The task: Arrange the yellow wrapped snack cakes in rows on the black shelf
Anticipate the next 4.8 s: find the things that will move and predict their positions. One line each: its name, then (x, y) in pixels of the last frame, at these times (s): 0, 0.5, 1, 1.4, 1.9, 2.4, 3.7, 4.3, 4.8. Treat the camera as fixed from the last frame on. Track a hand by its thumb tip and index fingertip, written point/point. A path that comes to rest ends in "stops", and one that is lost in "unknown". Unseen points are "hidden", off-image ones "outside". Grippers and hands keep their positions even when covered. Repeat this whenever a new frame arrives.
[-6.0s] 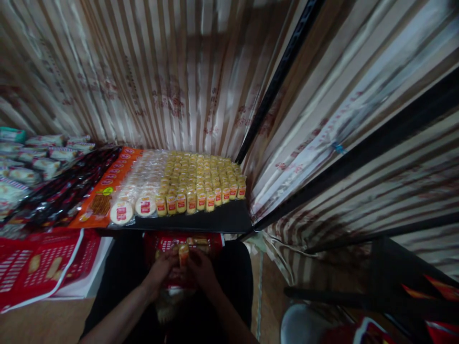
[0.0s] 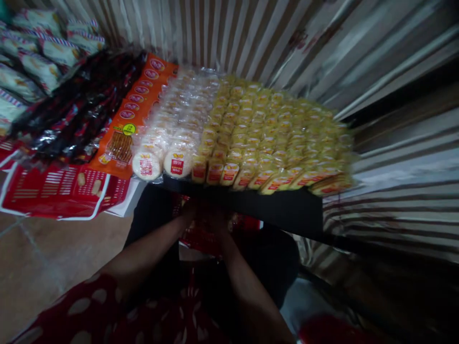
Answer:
yellow wrapped snack cake: hidden (214, 224) (236, 239) (279, 222) (310, 195) (304, 211) (322, 194) (314, 190) (315, 189)

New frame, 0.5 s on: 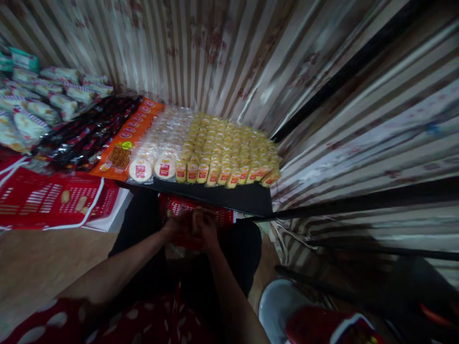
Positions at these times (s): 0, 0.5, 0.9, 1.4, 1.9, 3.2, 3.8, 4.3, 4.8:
yellow wrapped snack cake: (196, 221) (212, 221) (239, 203) (259, 186) (253, 193) (267, 185) (262, 183) stops
right hand: (198, 216)/(199, 214) (220, 222)/(218, 213) (249, 208)/(249, 197) (270, 191)/(271, 187) (261, 190)/(267, 177) (269, 186)/(275, 177) (268, 192)/(269, 179) stops

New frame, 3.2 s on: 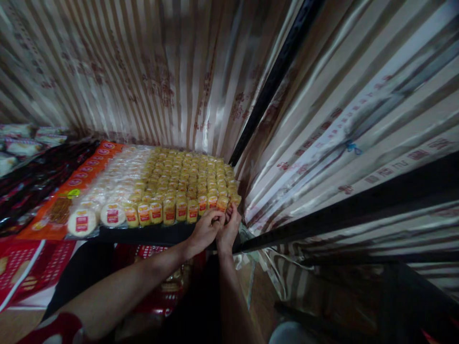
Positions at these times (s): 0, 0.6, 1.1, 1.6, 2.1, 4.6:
left hand: (216, 223)/(224, 217) (221, 224)/(227, 223) (222, 223)/(229, 225) (218, 245)/(219, 234) (202, 289)/(202, 291) (160, 261)/(163, 259)

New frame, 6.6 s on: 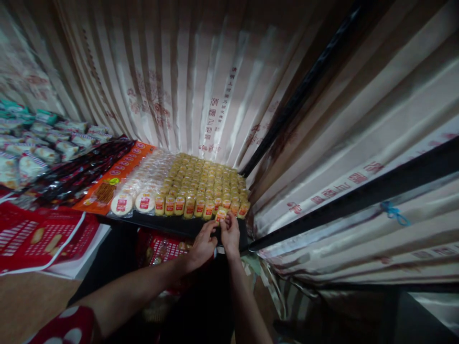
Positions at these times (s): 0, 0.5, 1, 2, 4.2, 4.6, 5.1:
left hand: (213, 240)/(220, 225) (212, 235)/(220, 222) (210, 233)/(218, 220) (210, 231)/(216, 222) unknown
right hand: (223, 220)/(226, 212) (221, 217)/(222, 212) (219, 216)/(221, 214) (218, 215)/(217, 214) (165, 270)/(162, 257) (175, 265)/(176, 246) (215, 237)/(221, 231)

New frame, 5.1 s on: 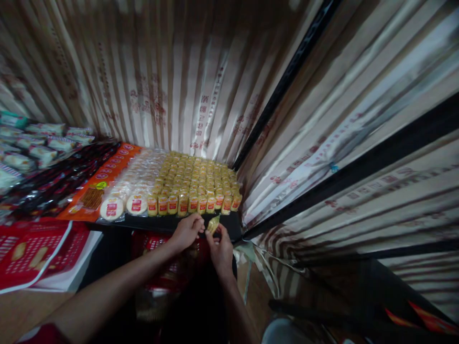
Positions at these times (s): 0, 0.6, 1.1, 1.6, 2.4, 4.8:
yellow wrapped snack cake: (213, 225) (221, 211) (219, 206) (218, 205) (218, 206) (225, 214)
left hand: (202, 220)/(203, 226) (214, 221)/(220, 216) (215, 221)/(222, 212) (218, 219)/(221, 213) (220, 218)/(222, 213) unknown
right hand: (210, 231)/(215, 225) (219, 213)/(227, 206) (221, 216)/(221, 212) (222, 217)/(220, 210) (226, 216)/(228, 205) unknown

